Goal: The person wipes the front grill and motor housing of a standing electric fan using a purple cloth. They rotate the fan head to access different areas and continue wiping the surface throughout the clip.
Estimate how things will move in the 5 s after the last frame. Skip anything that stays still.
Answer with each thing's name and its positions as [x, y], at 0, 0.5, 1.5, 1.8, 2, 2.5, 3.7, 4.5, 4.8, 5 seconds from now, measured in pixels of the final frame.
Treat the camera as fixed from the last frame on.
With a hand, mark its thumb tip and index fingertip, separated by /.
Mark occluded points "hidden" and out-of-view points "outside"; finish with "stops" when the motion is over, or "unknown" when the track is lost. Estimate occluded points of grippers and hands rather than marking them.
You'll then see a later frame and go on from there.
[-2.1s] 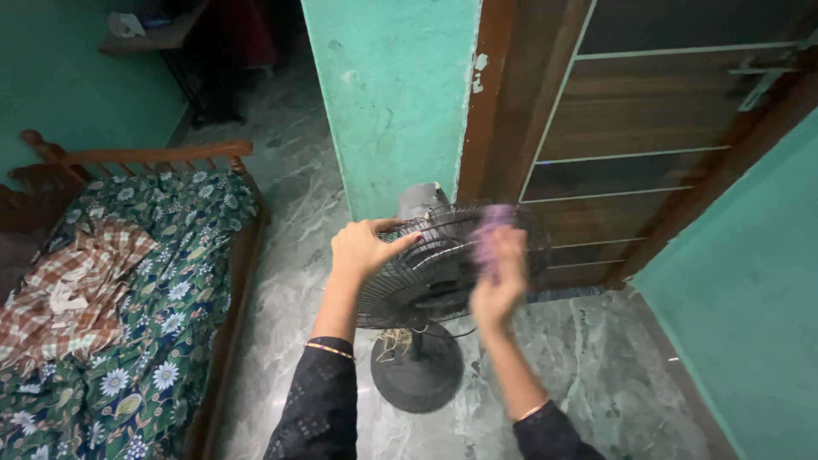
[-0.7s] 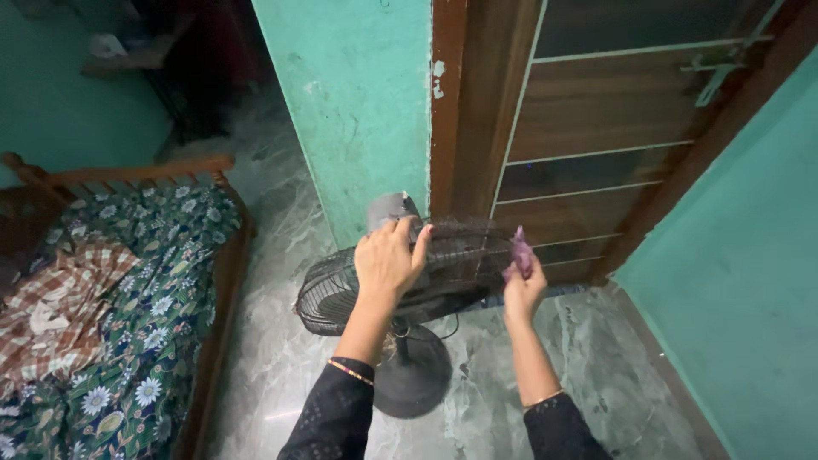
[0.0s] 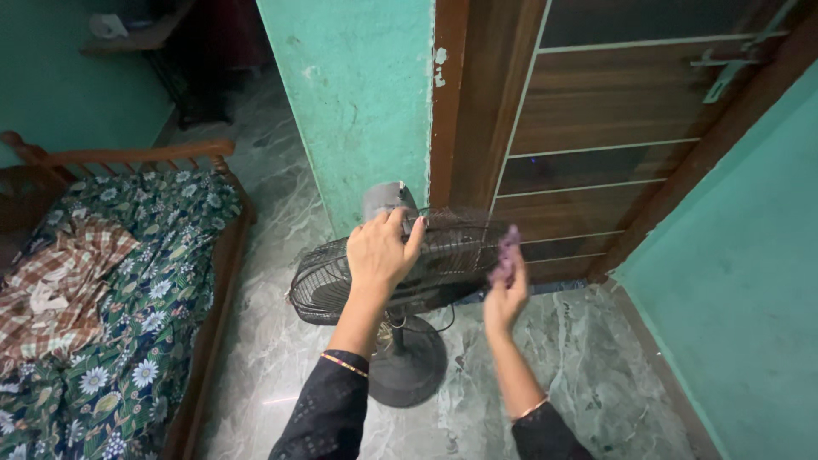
purple cloth: [506, 256] [516, 270] [489, 304] [416, 328] [443, 320] [403, 337] [412, 260] [364, 305] [372, 257] [369, 313]
black standing electric fan: [399, 263] [403, 265] [399, 261] [390, 259] [387, 257] [380, 260] [369, 275] [359, 269] [352, 274] [367, 270]
left hand: [421, 223]/[406, 217] [421, 225]/[405, 221] [423, 226]/[407, 219] [420, 227]/[403, 219] [417, 225]/[400, 217] [373, 245]/[353, 210] [342, 244]/[357, 236] [333, 250]/[341, 238] stops
right hand: [503, 272]/[513, 252] [509, 276]/[519, 260] [489, 291]/[487, 278] [414, 316]/[409, 304] [437, 314]/[435, 300] [403, 336]/[399, 319] [406, 286]/[408, 263] [377, 312]/[371, 290] [391, 291]/[382, 260] [384, 322]/[376, 293]

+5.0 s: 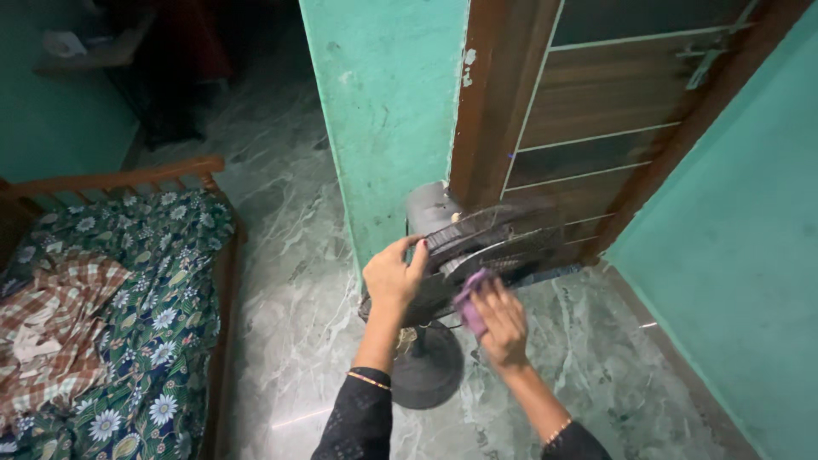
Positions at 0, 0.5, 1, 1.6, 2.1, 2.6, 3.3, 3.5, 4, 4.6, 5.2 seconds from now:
purple cloth: [473, 302] [496, 292] [524, 283] [548, 279] [556, 281] [561, 285] [547, 276] [490, 310] [504, 313] [511, 288] [459, 319]
black standing electric fan: [458, 262] [468, 253] [479, 253] [491, 254] [501, 253] [506, 250] [498, 252] [493, 253] [485, 255] [466, 263] [458, 264]
left hand: [424, 245]/[420, 238] [417, 242]/[419, 234] [510, 213]/[479, 211] [519, 221]/[480, 217] [519, 223]/[486, 214] [522, 221]/[493, 210] [522, 221]/[487, 213] [520, 223]/[482, 219] [523, 224]/[483, 213] [477, 238]/[438, 212] [440, 258]/[419, 245]
right hand: [488, 309]/[479, 282] [505, 298]/[498, 278] [530, 292]/[524, 271] [551, 292]/[550, 270] [557, 294]/[560, 267] [561, 296]/[569, 271] [535, 297]/[543, 277] [494, 311]/[502, 297] [506, 310]/[513, 297] [498, 302]/[513, 295] [456, 318]/[462, 307]

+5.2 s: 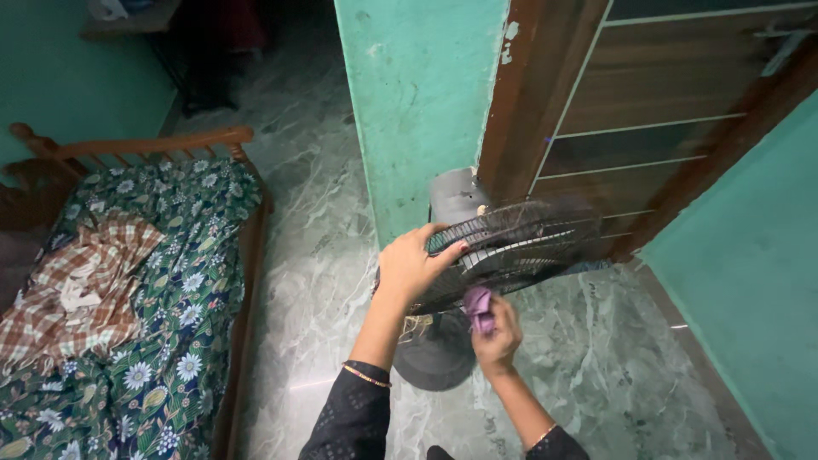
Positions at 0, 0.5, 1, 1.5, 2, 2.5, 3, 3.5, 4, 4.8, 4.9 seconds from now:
purple cloth: [479, 308] [450, 323] [436, 326] [408, 335] [452, 325] [459, 324] [477, 320] [507, 299] [468, 313] [535, 287] [505, 296]
black standing electric fan: [483, 253] [479, 256] [479, 252] [480, 248] [484, 251] [487, 250] [492, 249] [496, 245] stops
left hand: [464, 246]/[444, 228] [466, 247]/[444, 230] [466, 247]/[447, 228] [465, 245]/[445, 227] [465, 249]/[444, 229] [465, 252]/[443, 231] [465, 250]/[443, 227] [468, 246]/[446, 226] [470, 246]/[447, 227] [496, 238]/[478, 201] [541, 227]/[516, 187]
right hand: [476, 307]/[483, 297] [453, 323]/[452, 311] [439, 326]/[434, 316] [414, 333]/[406, 322] [446, 322]/[455, 314] [446, 316]/[445, 311] [474, 309]/[483, 298] [498, 300]/[512, 285] [455, 314]/[469, 301] [525, 284]/[529, 274] [501, 296]/[507, 282]

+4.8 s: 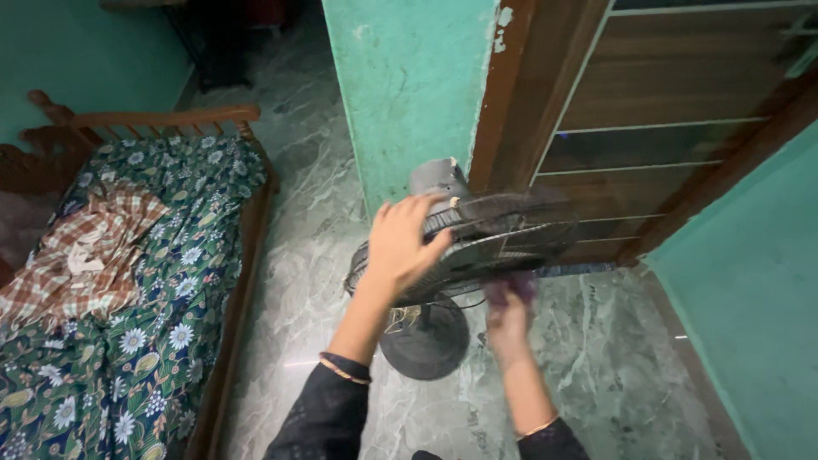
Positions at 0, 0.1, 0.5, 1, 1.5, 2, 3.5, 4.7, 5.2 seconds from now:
purple cloth: [509, 289] [476, 295] [498, 297] [466, 308] [496, 299] [530, 284] [519, 179] [527, 190] [551, 196]
black standing electric fan: [458, 245] [455, 247] [455, 247] [454, 241] [454, 238] [463, 242] [479, 247] [479, 240] [474, 228]
left hand: [452, 235]/[439, 196] [498, 227]/[477, 184] [517, 239]/[490, 189] [515, 236]/[490, 188] [511, 233]/[485, 187] [516, 236]/[489, 190] [525, 237]/[477, 170] [512, 230]/[476, 192] [509, 229]/[476, 189]
right hand: [499, 285]/[505, 275] [471, 295]/[480, 281] [490, 298]/[498, 285] [450, 304]/[464, 296] [483, 285]/[489, 275] [525, 286]/[539, 269] [539, 180]/[513, 177] [556, 200]/[526, 188] [575, 204]/[543, 189]

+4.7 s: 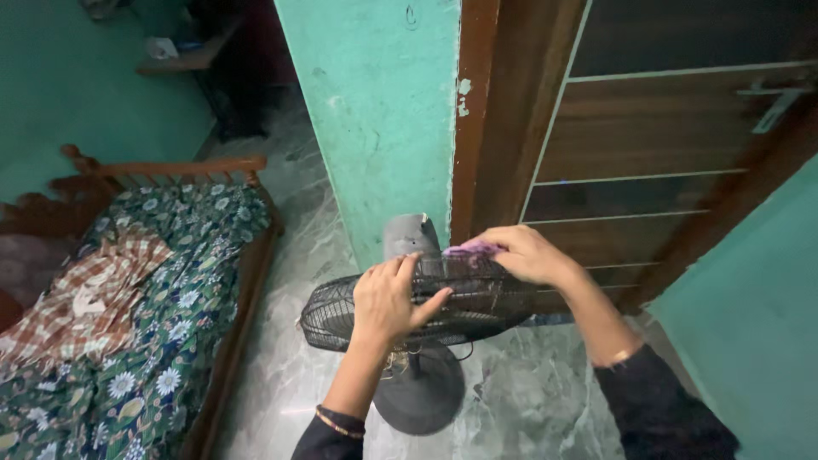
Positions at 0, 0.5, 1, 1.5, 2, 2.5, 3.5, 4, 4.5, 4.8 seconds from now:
purple cloth: [473, 249] [492, 257] [496, 261] [508, 260] [496, 260] [521, 281] [494, 275] [496, 271] [505, 281] [516, 288]
black standing electric fan: [415, 300] [408, 288] [437, 278] [465, 278] [461, 281] [468, 264] [493, 276] stops
left hand: [447, 291]/[414, 253] [443, 290]/[412, 251] [471, 261]/[447, 241] [473, 266]/[449, 251] [469, 273]/[447, 254] [475, 267]/[453, 251] [483, 277]/[457, 259] [485, 275]/[459, 258] [490, 269]/[465, 287] [487, 272]/[464, 281]
right hand: [500, 259]/[472, 248] [514, 264]/[485, 250] [521, 265]/[495, 250] [514, 260]/[495, 258] [511, 261]/[496, 260] [532, 276]/[526, 271] [509, 275]/[485, 269] [509, 274]/[489, 270] [520, 278]/[497, 276] [525, 285]/[513, 282]

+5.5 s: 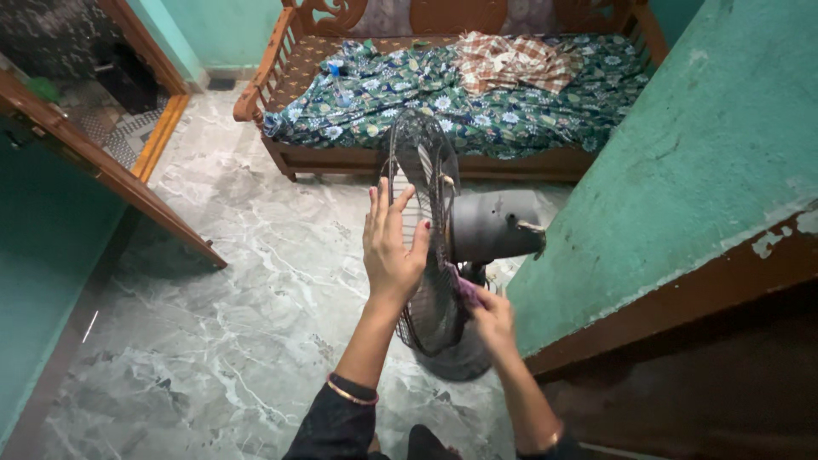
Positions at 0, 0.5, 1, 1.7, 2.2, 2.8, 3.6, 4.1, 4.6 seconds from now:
purple cloth: [467, 290] [466, 288] [472, 296] [456, 299] [464, 299] [466, 298] [471, 318] [460, 347] [442, 357]
right hand: [470, 302]/[459, 282] [469, 295]/[455, 278] [476, 309]/[476, 291] [452, 311]/[455, 302] [461, 309]/[463, 299] [474, 318]/[474, 294] [475, 324]/[477, 308] [456, 353]/[461, 336] [435, 360]/[444, 352]

